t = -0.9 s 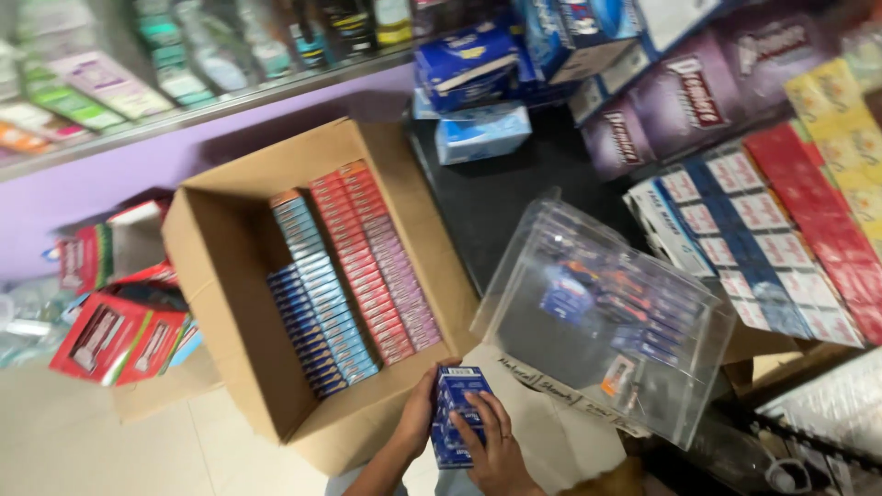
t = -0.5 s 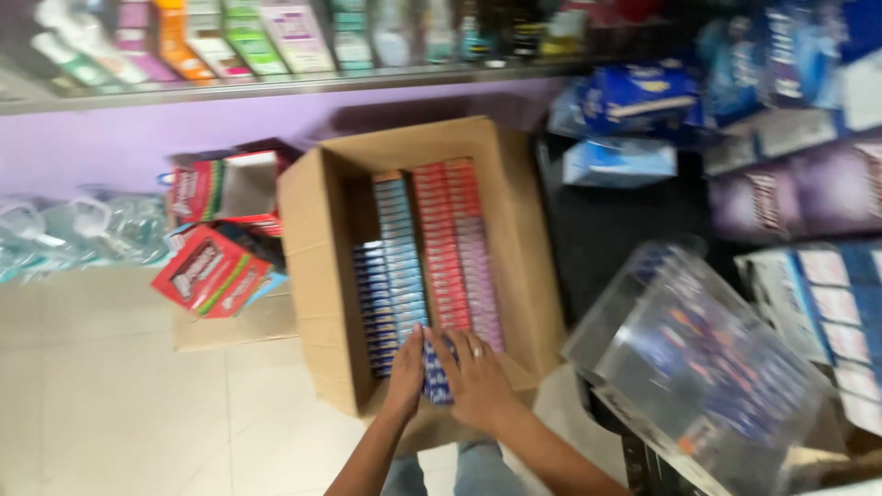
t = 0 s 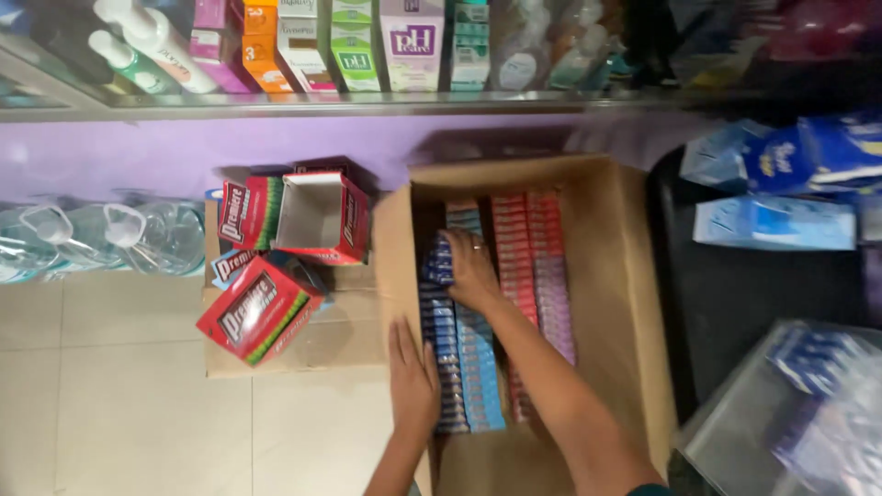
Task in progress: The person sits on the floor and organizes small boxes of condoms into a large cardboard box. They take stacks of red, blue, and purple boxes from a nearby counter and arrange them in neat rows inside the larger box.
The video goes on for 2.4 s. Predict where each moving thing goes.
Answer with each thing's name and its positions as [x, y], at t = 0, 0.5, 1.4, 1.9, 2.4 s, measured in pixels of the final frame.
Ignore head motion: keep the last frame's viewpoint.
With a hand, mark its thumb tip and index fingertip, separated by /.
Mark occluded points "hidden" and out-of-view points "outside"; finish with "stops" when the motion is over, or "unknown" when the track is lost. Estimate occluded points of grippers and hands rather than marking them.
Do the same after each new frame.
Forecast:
right hand: [453, 278]/[444, 231] [432, 265]/[418, 227] [423, 268]/[417, 244] [434, 272]/[425, 234] [459, 266]/[471, 245]

